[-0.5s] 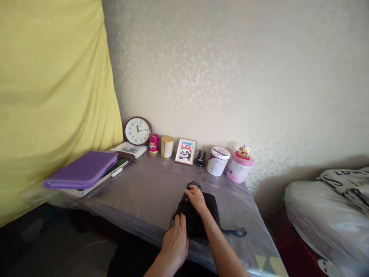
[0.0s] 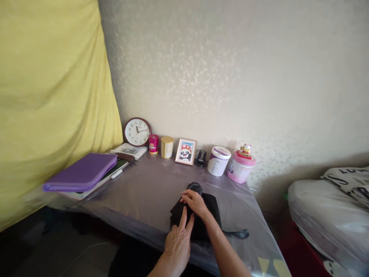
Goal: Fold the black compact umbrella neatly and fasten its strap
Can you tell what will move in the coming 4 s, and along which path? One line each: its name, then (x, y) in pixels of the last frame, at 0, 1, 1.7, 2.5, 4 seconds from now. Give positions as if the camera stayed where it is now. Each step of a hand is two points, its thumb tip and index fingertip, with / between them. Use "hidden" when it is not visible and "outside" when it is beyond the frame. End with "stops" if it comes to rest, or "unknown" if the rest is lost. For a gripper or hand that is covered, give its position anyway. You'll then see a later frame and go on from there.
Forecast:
left hand: (181, 242)/(193, 214) (177, 247)/(187, 211) (177, 242)/(185, 209) (177, 243)/(184, 210) (175, 234)/(187, 211)
right hand: (183, 196)/(180, 195) (194, 182)/(191, 184) (214, 204)/(212, 207) (196, 188)/(194, 188) (186, 201)/(181, 199)

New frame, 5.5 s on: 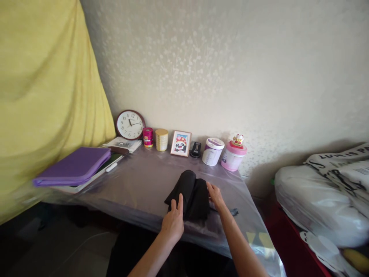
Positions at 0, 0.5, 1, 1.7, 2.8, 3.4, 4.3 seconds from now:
right hand: (206, 183)/(204, 189) (198, 177)/(197, 181) (187, 175)/(187, 172) (180, 183)/(177, 183) (205, 177)/(202, 178) (198, 185)/(198, 186) (185, 182)/(186, 178)

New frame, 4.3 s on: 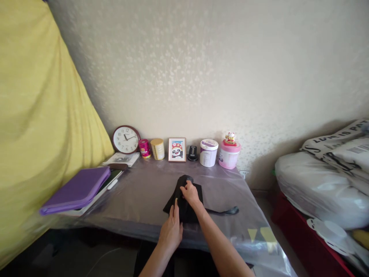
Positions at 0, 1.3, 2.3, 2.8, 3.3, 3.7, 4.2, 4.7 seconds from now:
left hand: (178, 223)/(177, 201) (176, 223)/(175, 203) (177, 221)/(175, 203) (177, 221)/(175, 202) (177, 220)/(173, 202) (177, 219)/(177, 200) (177, 220)/(181, 205) (176, 219)/(178, 210)
right hand: (183, 188)/(184, 184) (181, 178)/(178, 181) (193, 190)/(194, 187) (187, 187)/(188, 182) (181, 187)/(183, 182) (177, 188)/(173, 189) (174, 193)/(170, 193) (174, 195)/(170, 195)

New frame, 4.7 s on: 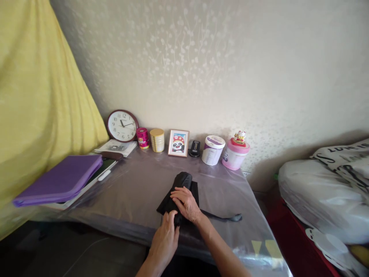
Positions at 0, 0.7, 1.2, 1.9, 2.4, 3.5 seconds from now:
right hand: (175, 198)/(169, 197) (195, 175)/(193, 174) (195, 187)/(192, 184) (192, 189)/(188, 187) stops

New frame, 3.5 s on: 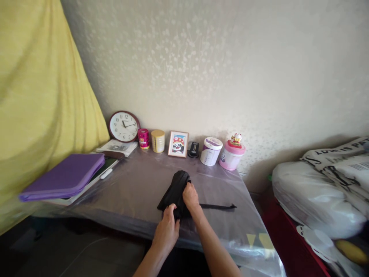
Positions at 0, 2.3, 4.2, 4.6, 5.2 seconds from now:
black compact umbrella: (178, 195) (186, 203) (189, 195) stops
left hand: (176, 219)/(176, 207) (191, 238)/(188, 229) (191, 232)/(188, 219) unknown
right hand: (189, 187)/(186, 186) (187, 190)/(193, 186) (192, 185)/(191, 182) (189, 185)/(194, 180) (188, 187)/(191, 184)

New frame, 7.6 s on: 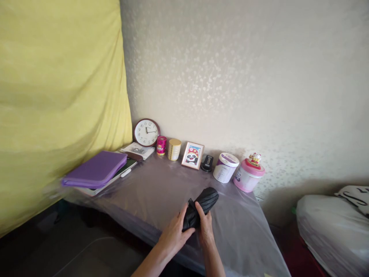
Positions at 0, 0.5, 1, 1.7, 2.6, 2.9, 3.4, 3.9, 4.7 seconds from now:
black compact umbrella: (198, 209) (194, 210) (194, 210) (192, 213) (192, 212) (192, 211) (192, 211) (192, 210) (188, 207)
left hand: (191, 228)/(187, 203) (183, 228)/(187, 206) (184, 228)/(189, 209) (179, 233)/(184, 210) (174, 237)/(186, 214) (174, 237)/(185, 213) (174, 237)/(185, 213) (171, 234)/(184, 212) (172, 214)/(173, 200)
right hand: (198, 204)/(200, 201) (196, 208)/(195, 201) (199, 215)/(198, 215) (192, 202)/(192, 201) (193, 202)/(191, 200) (193, 203)/(190, 200) (192, 205)/(188, 201) (199, 210)/(196, 210) (228, 229)/(224, 225)

